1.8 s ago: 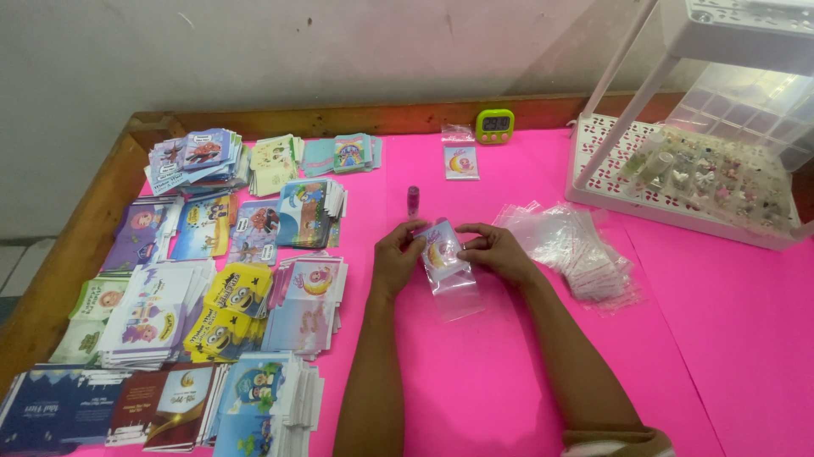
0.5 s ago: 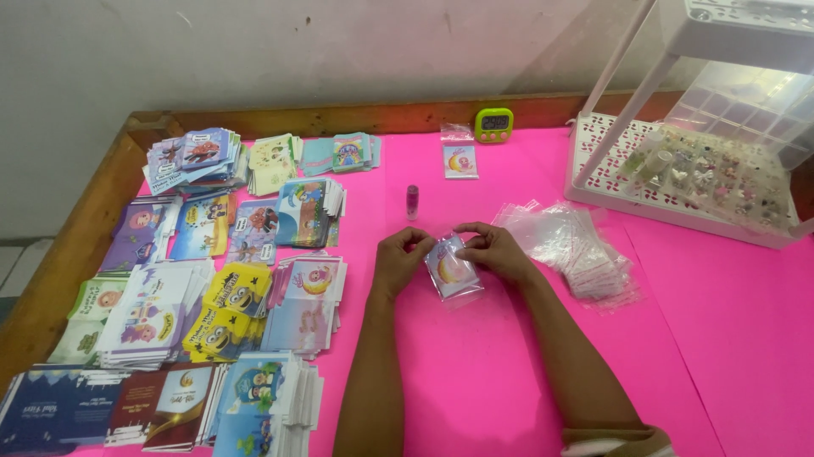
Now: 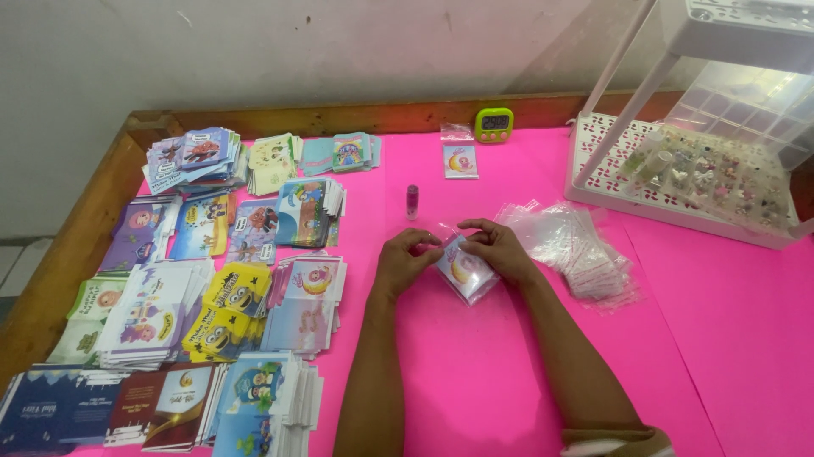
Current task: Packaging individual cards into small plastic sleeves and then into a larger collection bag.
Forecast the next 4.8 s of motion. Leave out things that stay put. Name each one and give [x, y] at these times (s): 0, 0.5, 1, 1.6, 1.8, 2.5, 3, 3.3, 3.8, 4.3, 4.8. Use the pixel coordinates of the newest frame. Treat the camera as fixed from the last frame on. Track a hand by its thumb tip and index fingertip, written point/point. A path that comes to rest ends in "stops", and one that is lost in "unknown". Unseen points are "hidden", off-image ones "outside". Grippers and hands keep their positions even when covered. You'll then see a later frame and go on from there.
folded pastel card with moon picture: [464, 268] [466, 268] [464, 271] [465, 234] [467, 217] [460, 165] [463, 168] [463, 161] [450, 160] stops
small clear plastic sleeve: [464, 267] [464, 264] [462, 266] [463, 229] [467, 214] [460, 159] [462, 161] [463, 155] [448, 153] stops
left hand: [443, 252]/[440, 244] [440, 251]/[441, 242] [443, 251]/[443, 244] [438, 247]/[431, 225] [440, 249]/[437, 228] [434, 248]/[437, 234] stops
right hand: [459, 249]/[457, 227] [459, 248]/[457, 226] [460, 247]/[457, 228] [482, 228]/[483, 221] [479, 218]/[473, 206] [463, 189]/[472, 160] [453, 198]/[457, 196] [448, 200]/[455, 189] [437, 195]/[450, 176] [436, 193]/[446, 167] [441, 204]/[447, 191]

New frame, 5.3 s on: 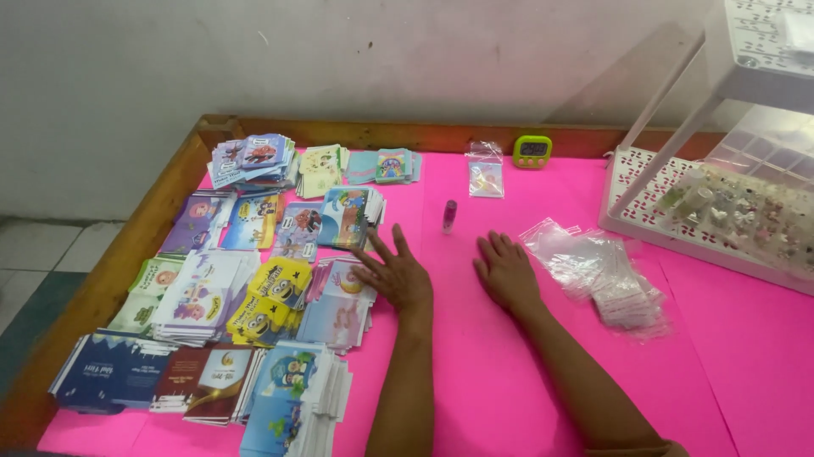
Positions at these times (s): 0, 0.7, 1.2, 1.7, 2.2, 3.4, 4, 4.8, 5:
pastel foldable card with white back: [341, 302] [327, 300] [370, 278] [468, 271] [468, 268] [475, 261] stops
left hand: [402, 265]/[396, 228] [363, 269]/[366, 262] [394, 247]/[396, 244] [450, 249]/[446, 239] [456, 222]/[448, 211] [448, 215]/[445, 211] [459, 225]/[455, 212] [462, 230]/[460, 220] [462, 234]/[460, 226]
right hand: [475, 259]/[479, 241] [476, 265]/[478, 249] [479, 265]/[479, 251] [514, 250]/[510, 225] [468, 270]/[471, 249] [475, 266]/[454, 254] [480, 266]/[469, 253] stops

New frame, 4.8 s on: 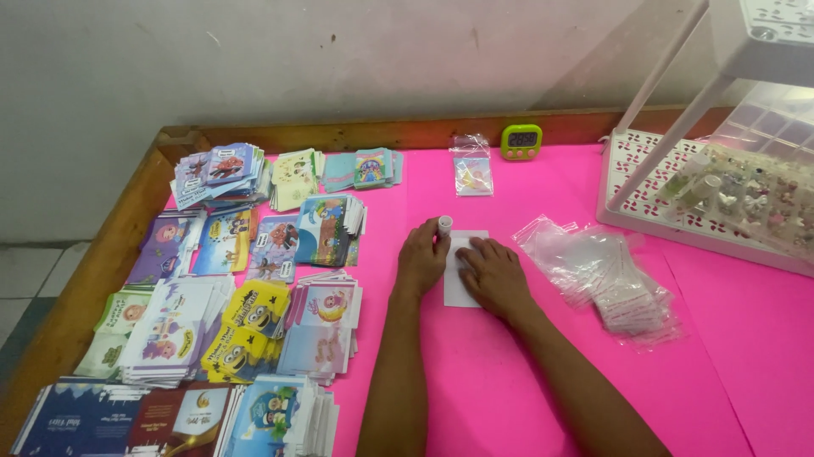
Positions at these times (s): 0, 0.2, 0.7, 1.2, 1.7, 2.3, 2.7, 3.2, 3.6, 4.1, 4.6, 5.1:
purple glue stick: [444, 227] [444, 234] [437, 248] [427, 237] [445, 225] [467, 218] [477, 214] [436, 212] [428, 204] [437, 213] stops
left hand: [447, 237]/[445, 225] [448, 242]/[446, 232] [441, 260]/[441, 252] [436, 243]/[429, 230] [447, 237]/[439, 216] [468, 230]/[463, 214] [479, 231]/[474, 211] [427, 206]/[430, 189] [444, 209]/[433, 210] [443, 232]/[423, 209] [429, 258]/[436, 255] [442, 257]/[446, 254]
right hand: [466, 272]/[460, 254] [465, 272]/[461, 255] [464, 271]/[461, 254] [470, 278]/[457, 263] [470, 278]/[456, 264] [470, 279]/[457, 263] [468, 281]/[465, 270] [465, 276]/[462, 252] [463, 275]/[471, 234] [462, 276]/[468, 231] [465, 276]/[469, 251] [465, 274]/[468, 251]

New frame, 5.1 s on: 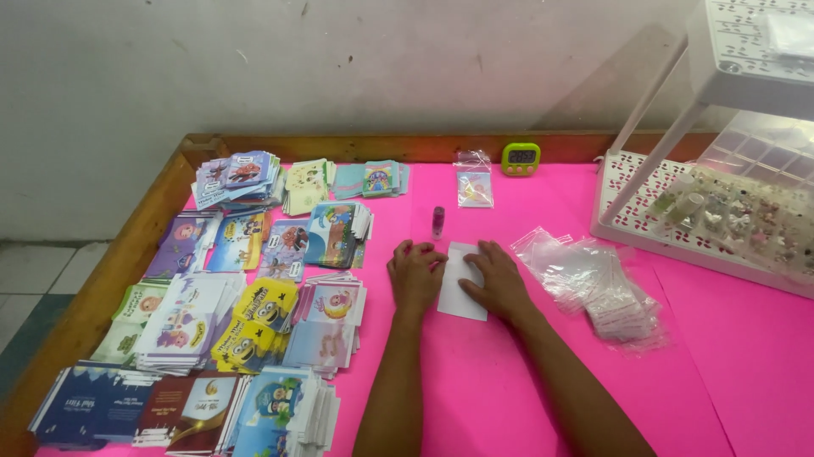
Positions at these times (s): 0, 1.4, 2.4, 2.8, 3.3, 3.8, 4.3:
right hand: [462, 281]/[466, 259] [463, 281]/[469, 249] [465, 281]/[466, 261] [456, 278]/[461, 256] [465, 282]/[481, 257] [460, 313]/[478, 258] [472, 320]/[478, 267]

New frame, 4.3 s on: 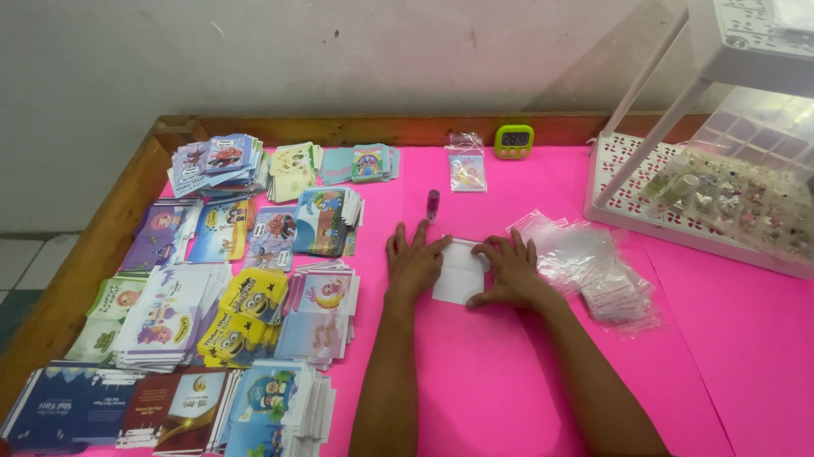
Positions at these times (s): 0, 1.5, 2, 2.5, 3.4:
pastel foldable card with white back: [459, 270] [466, 255] stops
left hand: [437, 254]/[451, 239] [440, 267]/[449, 244] [450, 265]/[438, 232] [450, 263]/[440, 232] [440, 249]/[439, 238]
right hand: [467, 306]/[472, 253] [484, 248]/[481, 245] [485, 261]/[480, 233] [467, 264]/[470, 240] [469, 265]/[473, 232]

